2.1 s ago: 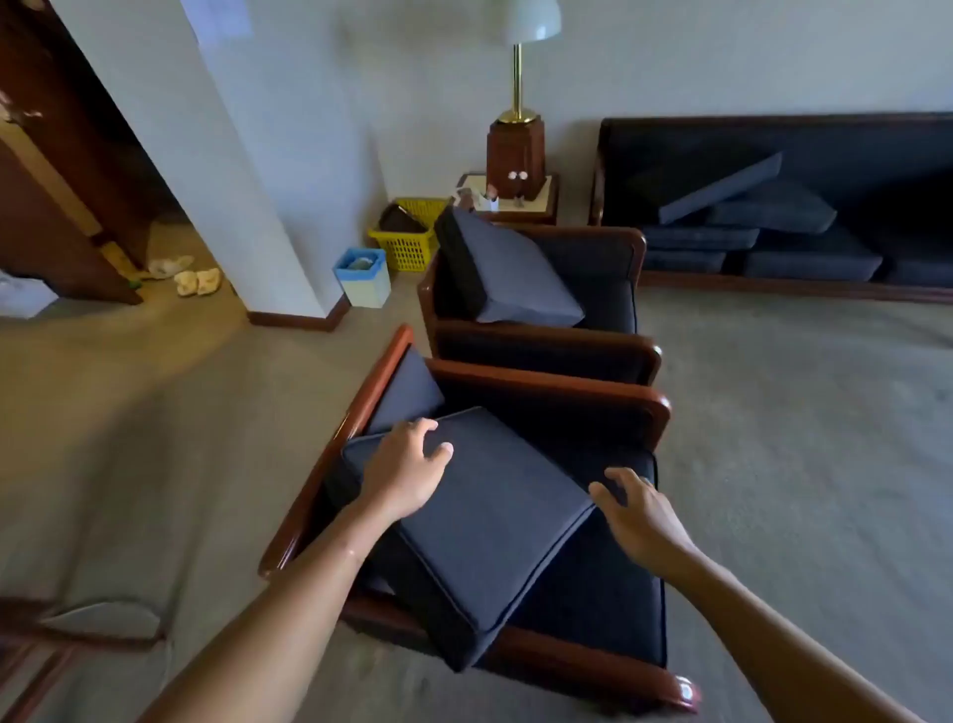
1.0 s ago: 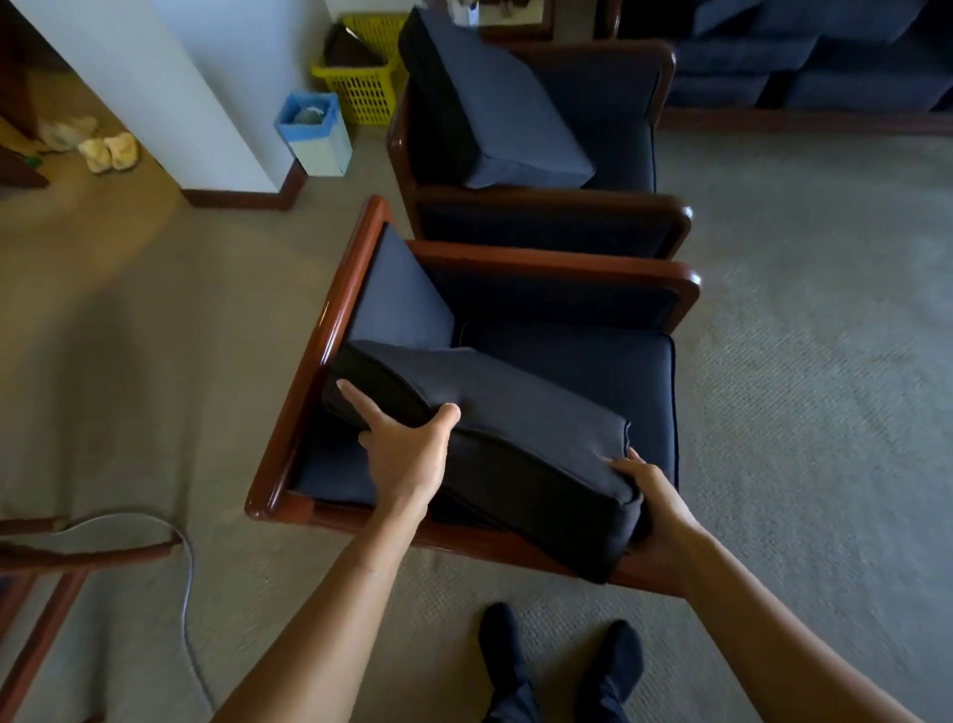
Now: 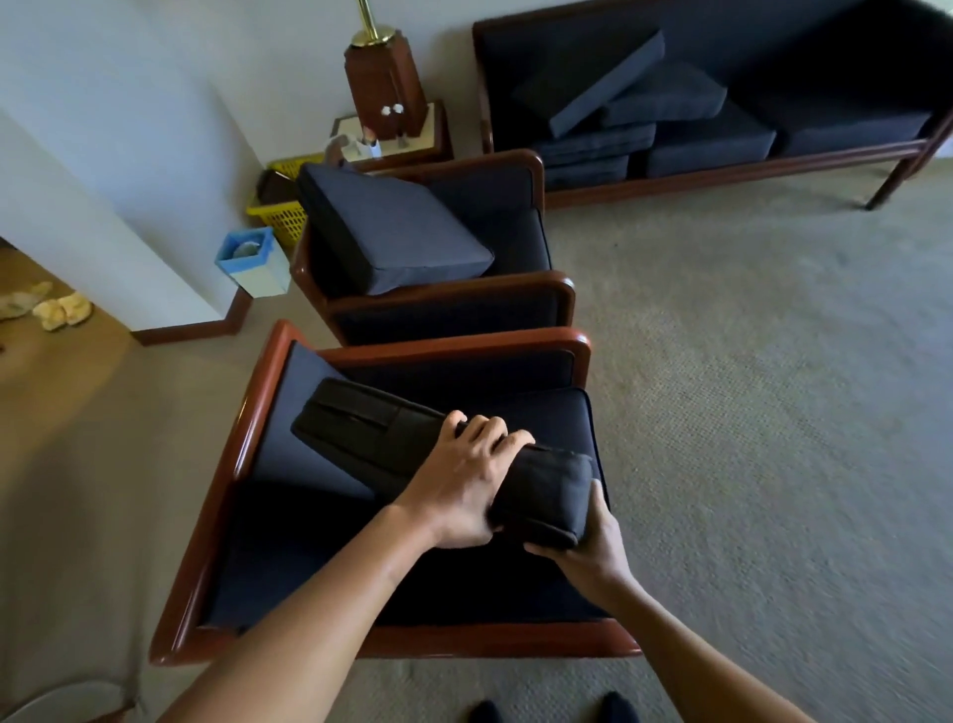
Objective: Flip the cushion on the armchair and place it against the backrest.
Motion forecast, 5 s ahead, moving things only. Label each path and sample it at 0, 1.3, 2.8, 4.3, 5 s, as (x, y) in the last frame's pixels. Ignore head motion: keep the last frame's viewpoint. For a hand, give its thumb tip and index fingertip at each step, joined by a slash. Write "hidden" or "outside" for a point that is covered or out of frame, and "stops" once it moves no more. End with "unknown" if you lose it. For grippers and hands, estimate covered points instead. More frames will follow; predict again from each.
dark grey armchair cushion: (439, 462) (521, 525) (500, 434) (324, 472) (330, 499)
left hand: (498, 525)/(522, 442) (385, 519)/(375, 506) (378, 550)/(368, 554) (211, 602)/(217, 635) (366, 370)/(351, 375)
right hand: (529, 553)/(562, 487) (592, 506)/(612, 470) (561, 291)/(552, 296) (293, 356)/(292, 359) (394, 294)/(377, 279)

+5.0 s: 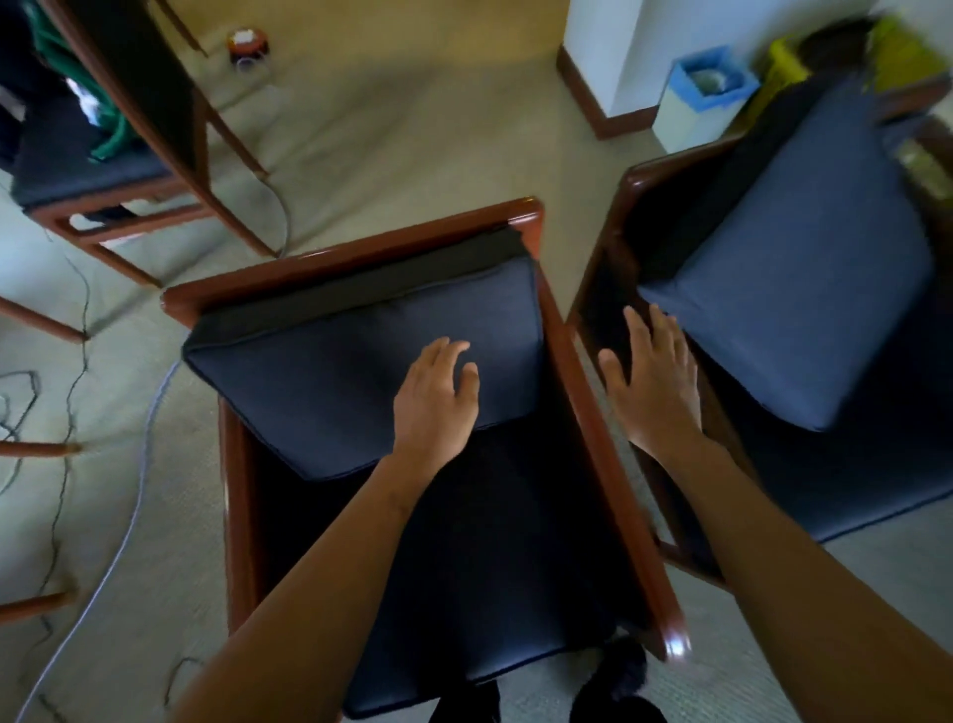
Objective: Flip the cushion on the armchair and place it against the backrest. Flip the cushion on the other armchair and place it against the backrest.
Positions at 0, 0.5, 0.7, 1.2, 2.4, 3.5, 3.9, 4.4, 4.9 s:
dark grey armchair cushion: (797, 253) (797, 253) (797, 253) (797, 270) (903, 243) outside outside outside (935, 292)
left hand: (468, 365)/(463, 343) (764, 376)/(742, 355) (810, 350)/(773, 337) (743, 245)/(663, 283) (871, 200)/(823, 201) outside/(910, 232) outside outside (804, 302)/(755, 298)
right hand: (611, 349)/(634, 309) (951, 403)/outside outside (924, 187)/(922, 152) outside outside outside outside outside

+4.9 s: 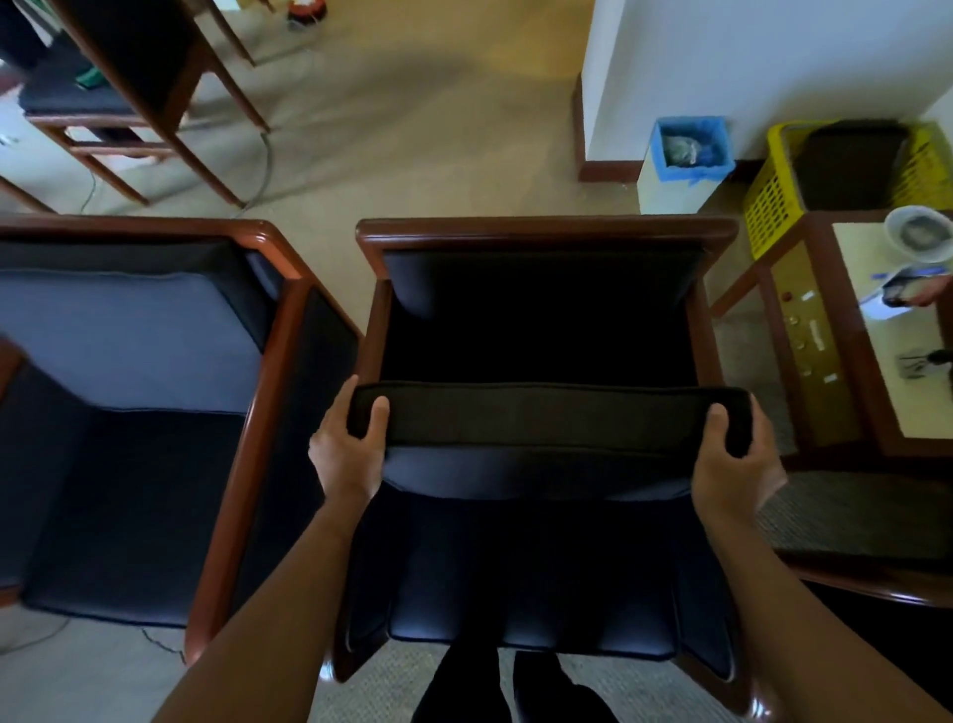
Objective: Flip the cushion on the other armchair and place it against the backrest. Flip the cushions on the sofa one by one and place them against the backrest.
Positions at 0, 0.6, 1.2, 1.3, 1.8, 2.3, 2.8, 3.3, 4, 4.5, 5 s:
dark grey armchair cushion: (548, 437) (542, 335) (540, 312) (541, 312) (548, 307) (548, 307) (548, 307) hidden hidden hidden hidden
left hand: (382, 399)/(359, 380) (381, 297)/(372, 294) (404, 259)/(397, 268) (404, 259)/(392, 268) (591, 310)/(583, 278) outside outside outside outside outside outside
right hand: (724, 408)/(749, 398) (716, 277)/(731, 273) (678, 260)/(699, 260) (679, 260)/(701, 261) (711, 358)/(750, 332) outside outside outside outside unknown

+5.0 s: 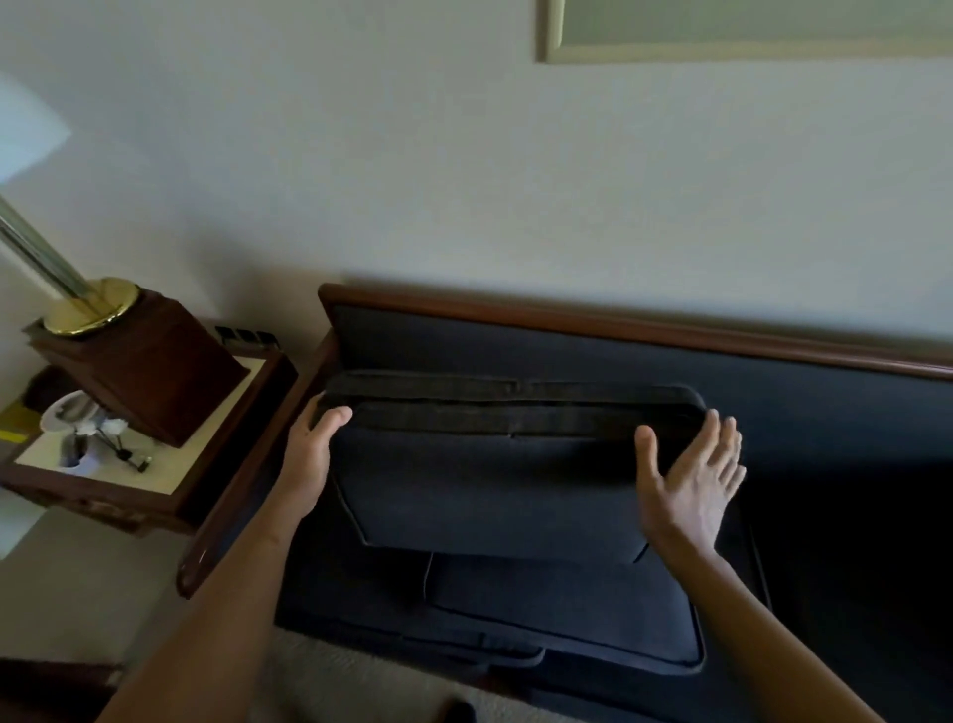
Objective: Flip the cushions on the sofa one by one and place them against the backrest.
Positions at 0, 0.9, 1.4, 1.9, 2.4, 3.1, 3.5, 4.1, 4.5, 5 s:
dark grey sofa cushion: (506, 465) (530, 433) (483, 431) (446, 429) (424, 424) (516, 392) (479, 432) (522, 462) (523, 458) (570, 469)
left hand: (348, 408)/(353, 393) (395, 456)/(384, 359) (534, 416)/(565, 304) (371, 412)/(355, 289) (275, 412)/(218, 311) (418, 384)/(406, 292) (579, 432)/(577, 369) (416, 400)/(405, 379) (358, 390)/(349, 364) (423, 372)/(422, 349)
right hand: (644, 432)/(705, 418) (494, 452)/(539, 350) (582, 425)/(649, 322) (486, 414)/(517, 288) (316, 421)/(362, 309) (542, 395)/(592, 303) (632, 419)/(664, 366) (681, 440)/(691, 422) (682, 433)/(688, 416) (820, 516)/(808, 498)

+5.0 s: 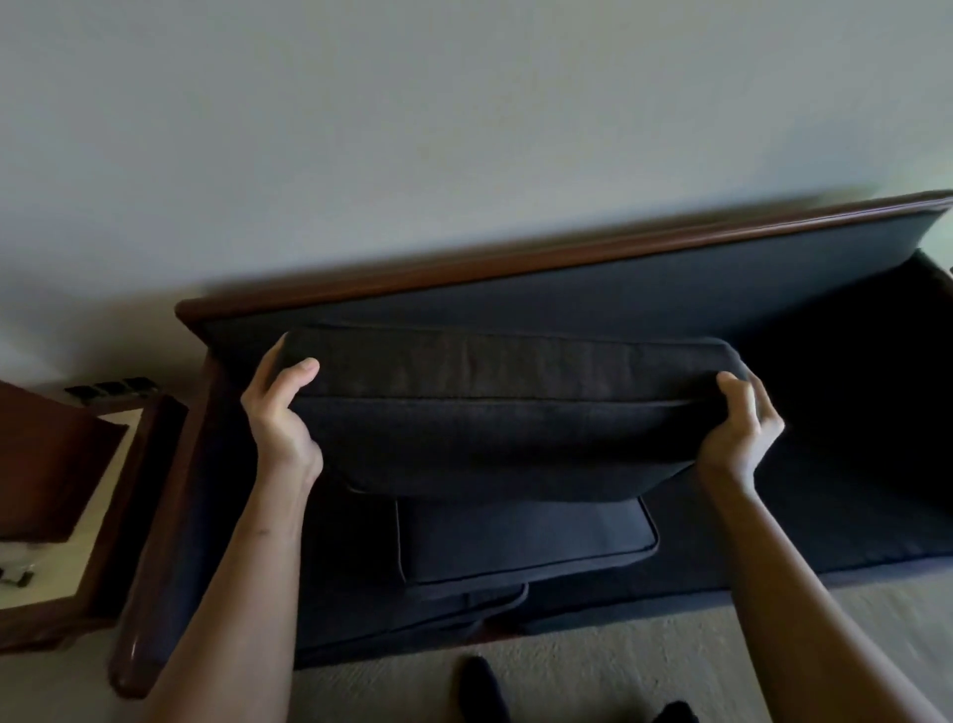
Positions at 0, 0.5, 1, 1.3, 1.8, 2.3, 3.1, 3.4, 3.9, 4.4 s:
dark grey sofa cushion: (506, 413) (787, 392) (890, 329) (863, 299) (833, 291) (820, 296) (808, 302) stops
dark grey sofa cushion: (521, 537) (521, 537) (521, 537) (521, 537) (521, 537) (521, 537) (521, 537) (521, 537) (521, 537) (515, 477)
left hand: (310, 366)/(305, 341) (624, 325)/(620, 299) (761, 277)/(761, 259) (755, 262)/(747, 249) (768, 259)/(731, 263) (748, 255)/(723, 259) (787, 326)/(746, 329) (674, 430)/(639, 420) (473, 520)/(430, 514) (435, 504)/(386, 516)
right hand: (723, 383)/(710, 370) outside outside outside outside outside/(946, 225) (849, 312)/(834, 296) (751, 386)/(734, 366) (632, 468)/(633, 470) (616, 461)/(634, 485)

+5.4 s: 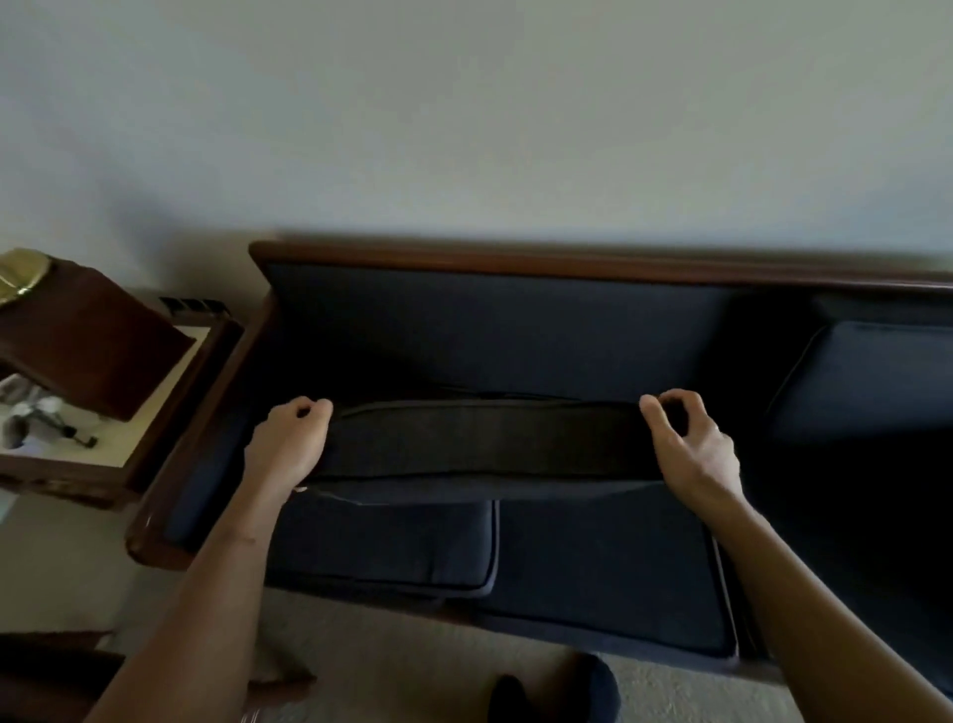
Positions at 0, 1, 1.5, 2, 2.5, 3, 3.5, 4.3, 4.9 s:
dark grey sofa cushion: (491, 447) (562, 431) (622, 374) (639, 383) (635, 389) (666, 371) stops
dark grey sofa cushion: (380, 537) (380, 537) (380, 537) (380, 537) (380, 537) (380, 537) (380, 537) (379, 499) (352, 464)
left hand: (320, 396)/(327, 414) (468, 439)/(446, 370) (563, 353)/(540, 299) (588, 324)/(573, 282) (579, 332)/(571, 291) (476, 385)/(470, 365) (300, 504)/(271, 486) (272, 505)/(252, 514) (230, 409)/(230, 415)
right hand: (649, 395)/(659, 394) (631, 450)/(632, 382) (698, 356)/(699, 303) (703, 336)/(704, 290) (711, 348)/(720, 296) (586, 395)/(600, 372) (470, 502)/(496, 502) (465, 535)/(493, 547) (448, 440)/(510, 451)

